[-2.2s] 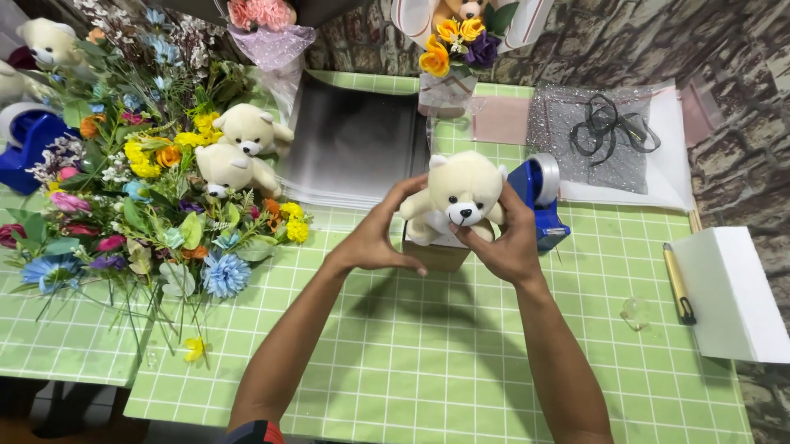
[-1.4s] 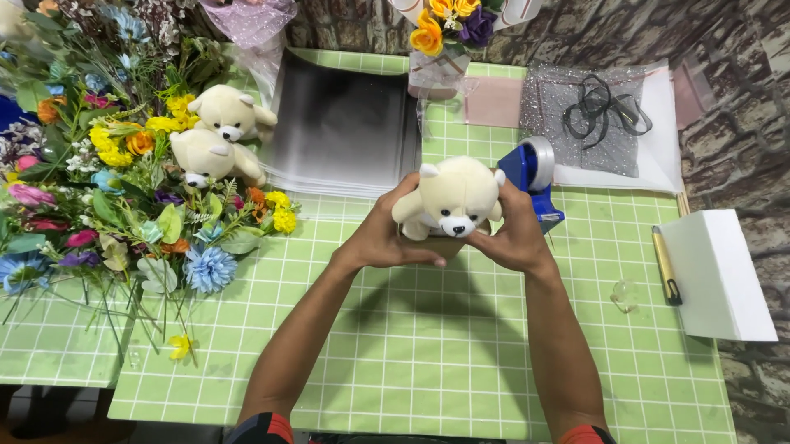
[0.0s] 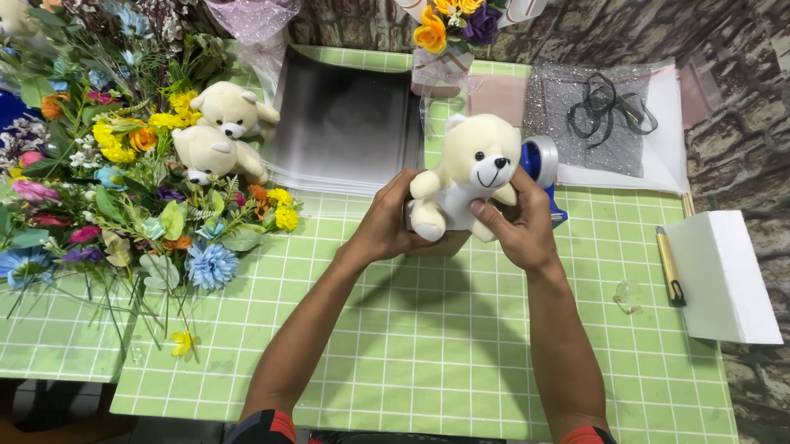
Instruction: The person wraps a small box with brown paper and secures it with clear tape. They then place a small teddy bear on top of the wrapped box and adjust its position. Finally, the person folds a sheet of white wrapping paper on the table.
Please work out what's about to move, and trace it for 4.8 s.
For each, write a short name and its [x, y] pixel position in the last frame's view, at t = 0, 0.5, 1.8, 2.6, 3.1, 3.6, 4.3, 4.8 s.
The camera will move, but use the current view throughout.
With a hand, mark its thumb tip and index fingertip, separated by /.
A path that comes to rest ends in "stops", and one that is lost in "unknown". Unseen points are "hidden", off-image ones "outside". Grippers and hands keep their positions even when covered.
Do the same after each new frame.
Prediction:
cream teddy bear: [469, 176] [470, 172] [456, 194] [451, 196] [452, 198] [449, 191] stops
left hand: [440, 237]/[435, 182] [442, 237]/[438, 200] [444, 220]/[445, 177] [439, 220]/[442, 178] [438, 217]/[440, 178] [437, 216]/[440, 177] [442, 228]/[446, 181] [434, 219]/[442, 180]
right hand: [468, 200]/[475, 179] [469, 195]/[483, 162] [457, 214]/[472, 168] [488, 223]/[495, 169] [477, 256]/[480, 184] [463, 249]/[474, 172] [459, 206]/[479, 179] [457, 210]/[477, 176]

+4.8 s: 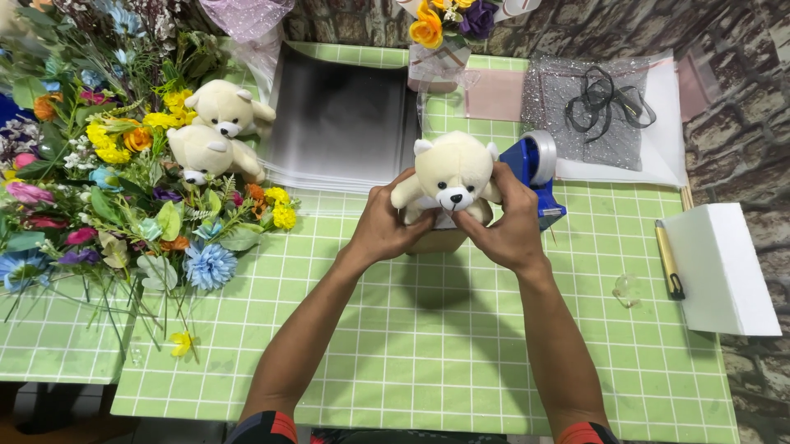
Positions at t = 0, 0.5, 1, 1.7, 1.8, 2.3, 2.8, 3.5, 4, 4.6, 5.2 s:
thin wooden stick: hidden hidden hidden hidden hidden hidden [563, 235] [608, 203] [515, 212] [475, 214] hidden
left hand: [432, 215]/[440, 176] [431, 215]/[437, 177] [441, 225]/[430, 178] [447, 216]/[437, 166] [449, 216]/[439, 169] [441, 215]/[435, 170] stops
right hand: [455, 206]/[475, 172] [457, 209]/[476, 172] [464, 210]/[471, 165] [629, 174]/[632, 172] [601, 188]/[604, 183] [558, 210]/[555, 206] [557, 238]/[562, 227] [604, 222]/[604, 219] [497, 222]/[559, 173] [467, 217]/[482, 206] [461, 214]/[466, 210]

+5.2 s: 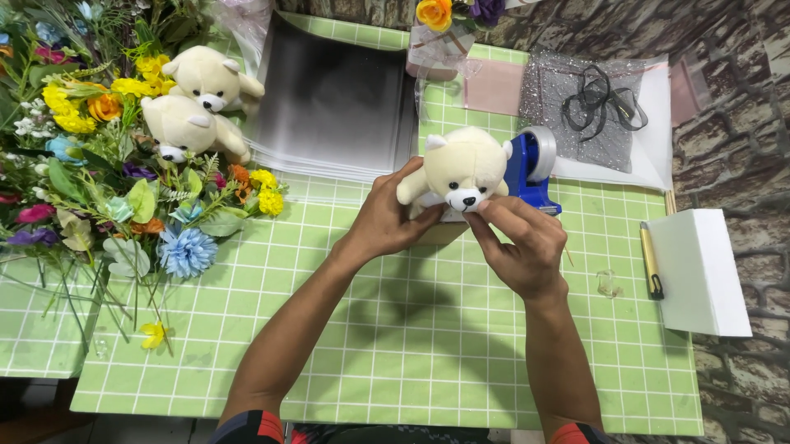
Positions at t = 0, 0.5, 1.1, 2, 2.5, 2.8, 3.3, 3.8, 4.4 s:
right hand: [467, 210]/[476, 206] [475, 203]/[505, 190] [472, 191]/[490, 186] [473, 195]/[485, 190] [473, 193]/[481, 186] [477, 188]/[485, 184] [475, 185]/[484, 179] [476, 193]/[482, 188] [532, 193]/[541, 180]

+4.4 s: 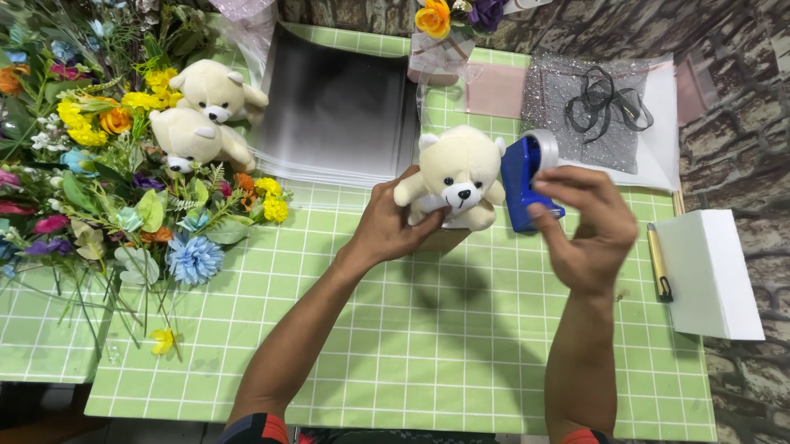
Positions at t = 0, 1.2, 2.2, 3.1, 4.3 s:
right hand: [531, 199]/[539, 185] [475, 209]/[479, 211] [475, 201]/[485, 200] [471, 195]/[473, 205] [573, 222]/[569, 221]

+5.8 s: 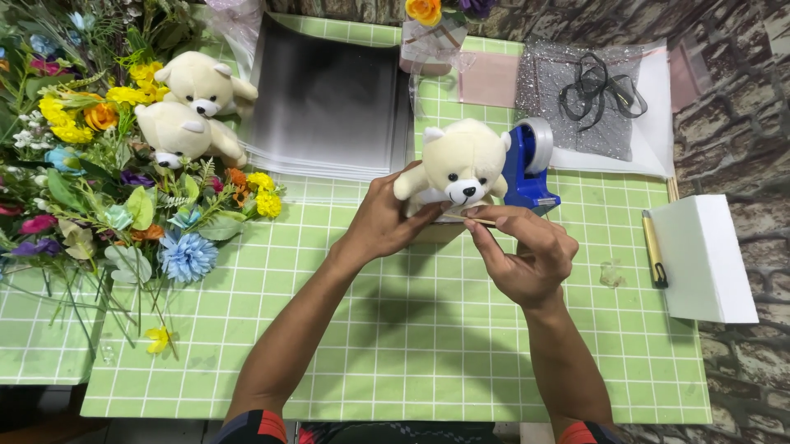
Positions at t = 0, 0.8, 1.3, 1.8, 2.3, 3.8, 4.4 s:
left hand: [448, 207]/[448, 171] [452, 236]/[446, 164] [453, 227]/[443, 164] [451, 221]/[439, 161] [439, 241]/[444, 162] [435, 223]/[424, 153] [443, 206]/[423, 162]
right hand: [472, 223]/[500, 227] [445, 189]/[450, 187] [436, 191]/[440, 192] [436, 196]/[437, 199] [457, 244]/[483, 157] [450, 202]/[462, 148] [441, 193]/[458, 161]

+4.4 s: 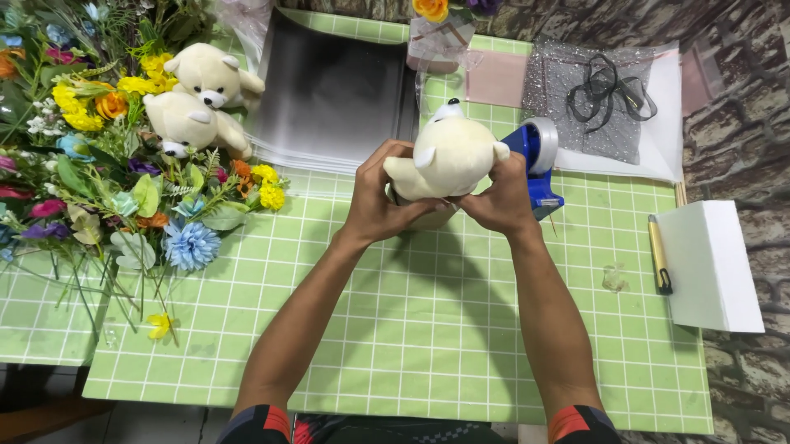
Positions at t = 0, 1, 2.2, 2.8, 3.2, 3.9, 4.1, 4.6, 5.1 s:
cream teddy bear: [447, 159] [447, 154] [446, 154] [445, 155] [442, 155] [442, 154] [441, 151] [436, 119] [432, 116]
small box wrapped in brown paper: [431, 217] [430, 217] [430, 217] [430, 217] [430, 217] [430, 217] [429, 215] [421, 202] [421, 201]
thin wooden stick: [552, 223] [552, 223] [552, 223] [552, 223] [552, 223] [559, 201] [560, 196] [564, 185] [634, 149]
left hand: [443, 201]/[424, 156] [437, 183]/[422, 168] [435, 183]/[428, 164] [432, 183]/[427, 157] [422, 184]/[422, 171] [427, 182]/[427, 164] [427, 178]/[426, 153] [420, 157]/[417, 124] [417, 154]/[419, 147]
right hand: [443, 189]/[460, 157] [450, 193]/[463, 164] [443, 189]/[459, 168] [444, 186]/[463, 161] [563, 161]/[569, 151] [560, 212]/[552, 202] [563, 210]/[554, 199] [577, 213]/[571, 210] [612, 193]/[672, 122]

